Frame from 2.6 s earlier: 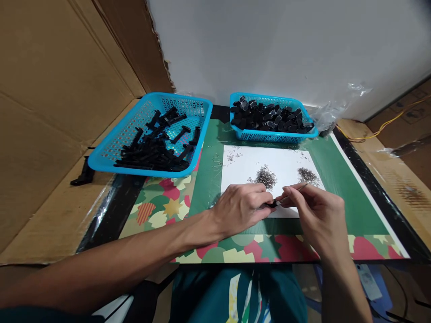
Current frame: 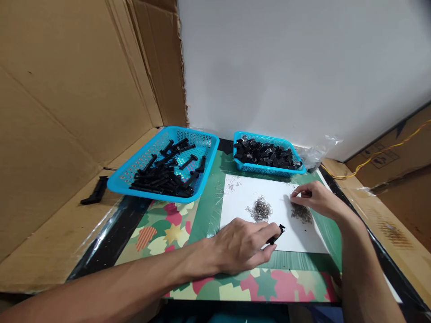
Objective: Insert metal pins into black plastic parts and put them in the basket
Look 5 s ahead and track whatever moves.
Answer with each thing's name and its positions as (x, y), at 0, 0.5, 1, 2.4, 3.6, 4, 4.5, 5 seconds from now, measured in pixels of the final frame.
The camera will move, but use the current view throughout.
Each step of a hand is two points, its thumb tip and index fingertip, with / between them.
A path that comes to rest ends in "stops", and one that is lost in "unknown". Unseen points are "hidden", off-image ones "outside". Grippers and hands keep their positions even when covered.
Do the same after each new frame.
long black plastic part: (275, 235) (276, 233) (278, 221) (279, 221) (280, 237) (280, 238) (279, 237) (284, 237)
thin metal pick tool: hidden hidden hidden (297, 240) (319, 259) (311, 256) (309, 260) (305, 231)
left hand: (271, 246)/(274, 240) (273, 243)/(277, 239) (270, 235)/(282, 231) (278, 238)/(279, 241) (278, 243)/(287, 238) (281, 245)/(288, 240) (281, 244)/(288, 241) (284, 258)/(289, 251)
right hand: (289, 198)/(294, 202) (293, 191)/(294, 194) (294, 189)/(296, 193) (281, 235)/(285, 236) (294, 236)/(294, 245) (291, 235)/(292, 244) (292, 238)/(287, 241) (291, 225)/(287, 227)

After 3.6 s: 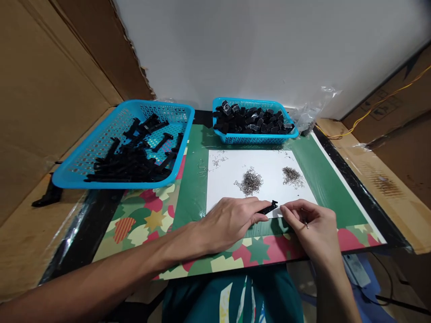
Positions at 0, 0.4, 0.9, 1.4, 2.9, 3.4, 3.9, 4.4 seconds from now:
long black plastic part: (267, 209) (267, 210) (266, 209) (270, 209) (257, 180) (261, 183) (265, 192) (264, 194)
thin metal pick tool: (306, 223) (298, 222) (297, 226) (292, 199) (275, 193) (280, 200) (281, 210) (296, 213)
left hand: (265, 215)/(274, 209) (267, 217)/(276, 210) (267, 216)/(275, 211) (271, 230)/(276, 221) (265, 206)/(264, 200) (265, 205)/(262, 205) (267, 212)/(264, 213) (263, 211)/(274, 207)
right hand: (281, 206)/(282, 213) (279, 205)/(280, 213) (279, 208)/(275, 211) (278, 195)/(275, 197) (265, 200)/(266, 204) (265, 206)/(264, 209) (269, 209)/(268, 214) (280, 209)/(280, 216)

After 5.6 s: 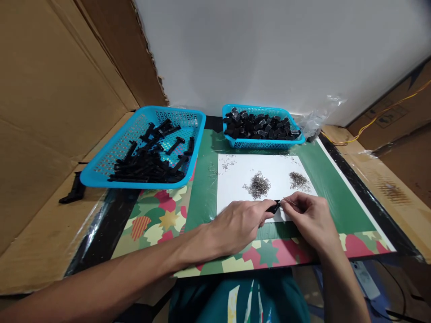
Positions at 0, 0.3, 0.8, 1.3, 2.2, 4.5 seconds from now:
thin metal pick tool: (296, 205) (297, 208) (296, 208) (315, 194) (296, 194) (309, 212)
left hand: (268, 216)/(279, 209) (269, 217)/(278, 212) (269, 219)/(278, 213) (266, 220)/(278, 213) (266, 216)/(281, 208) (182, 138)/(180, 133)
right hand: (281, 202)/(284, 211) (283, 203)/(284, 212) (286, 207)/(279, 208) (305, 190)/(302, 195) (287, 192)/(289, 198) (310, 210)/(293, 215)

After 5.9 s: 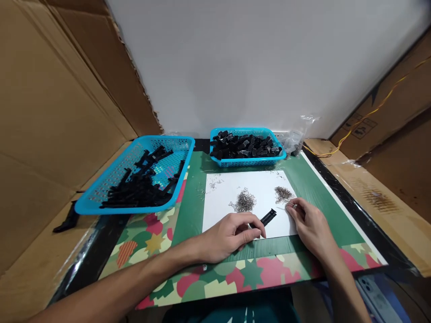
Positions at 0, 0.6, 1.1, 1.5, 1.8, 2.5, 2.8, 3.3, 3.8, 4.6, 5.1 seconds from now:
long black plastic part: (266, 219) (264, 213) (264, 213) (265, 212) (266, 213) (263, 209) stops
thin metal pick tool: (285, 210) (285, 216) (287, 214) (285, 212) (287, 214) (278, 213) (278, 213) (284, 219) (292, 223) (281, 242) (281, 249)
left hand: (266, 232)/(265, 240) (262, 229)/(266, 236) (261, 228)/(266, 235) (261, 229)/(266, 236) (261, 230)/(267, 236) (259, 225)/(262, 233) (259, 225)/(263, 232) (259, 226)/(263, 233) (259, 227)/(264, 234) (261, 229)/(262, 231) (260, 226)/(259, 231)
right hand: (288, 206)/(288, 210) (284, 216)/(286, 215) (287, 212)/(288, 215) (287, 213)/(287, 215) (288, 211)/(286, 212) (273, 212)/(275, 215) (269, 214)/(271, 216) (278, 217)/(274, 221) (282, 218)/(280, 220) (261, 225)/(263, 229) (264, 229)/(264, 229)

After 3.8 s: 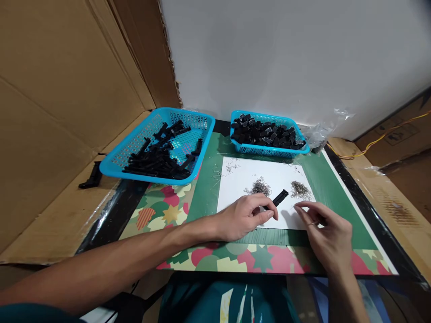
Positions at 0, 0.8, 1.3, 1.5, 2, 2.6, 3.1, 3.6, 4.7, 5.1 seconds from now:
long black plastic part: (277, 199) (278, 197) (278, 196) (277, 197) (276, 199) (281, 202) (281, 208) (279, 218) stops
thin metal pick tool: (307, 215) (298, 230) (296, 237) (301, 237) (308, 237) (335, 235) (329, 227) (310, 219) (308, 223) (304, 218)
left hand: (276, 213)/(278, 221) (280, 215)/(277, 218) (278, 212)/(274, 217) (278, 214)/(274, 218) (275, 213)/(282, 211) (276, 211)/(282, 197) (277, 217)/(288, 203) (278, 228)/(291, 217) (278, 229)/(289, 220) (278, 230)/(288, 221)
right hand: (297, 209)/(293, 211) (280, 211)/(279, 216) (280, 216)/(278, 216) (285, 214)/(282, 210) (289, 217)/(288, 222) (297, 212)/(298, 219) (300, 209)/(302, 215) (289, 212)/(292, 220) (288, 214)/(287, 222) (286, 210)/(286, 217)

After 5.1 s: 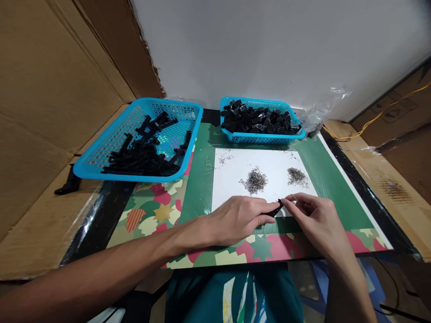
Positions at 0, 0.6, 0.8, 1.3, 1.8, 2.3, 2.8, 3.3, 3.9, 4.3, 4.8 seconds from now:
long black plastic part: (275, 210) (275, 210) (275, 210) (275, 210) (275, 209) (276, 209) (276, 209) (276, 209) (256, 171) stops
thin metal pick tool: (300, 205) (300, 207) (299, 208) (297, 210) (311, 195) (299, 194) (300, 193) (298, 195) hidden hidden hidden
left hand: (275, 221)/(284, 210) (276, 221)/(286, 211) (276, 220)/(284, 212) (274, 221)/(284, 213) (275, 220)/(285, 207) (275, 220)/(284, 205) (273, 220)/(286, 207) (269, 217)/(285, 207) (259, 182)/(263, 178) (256, 181)/(258, 183) (259, 183)/(261, 186)
right hand: (282, 200)/(283, 207) (285, 202)/(290, 214) (284, 203)/(289, 215) (284, 205)/(285, 215) (304, 191)/(299, 197) (290, 193)/(294, 197) (287, 193)/(292, 199) (286, 193)/(290, 201) (276, 178)/(272, 182) (269, 179)/(265, 182) (268, 179)/(266, 181)

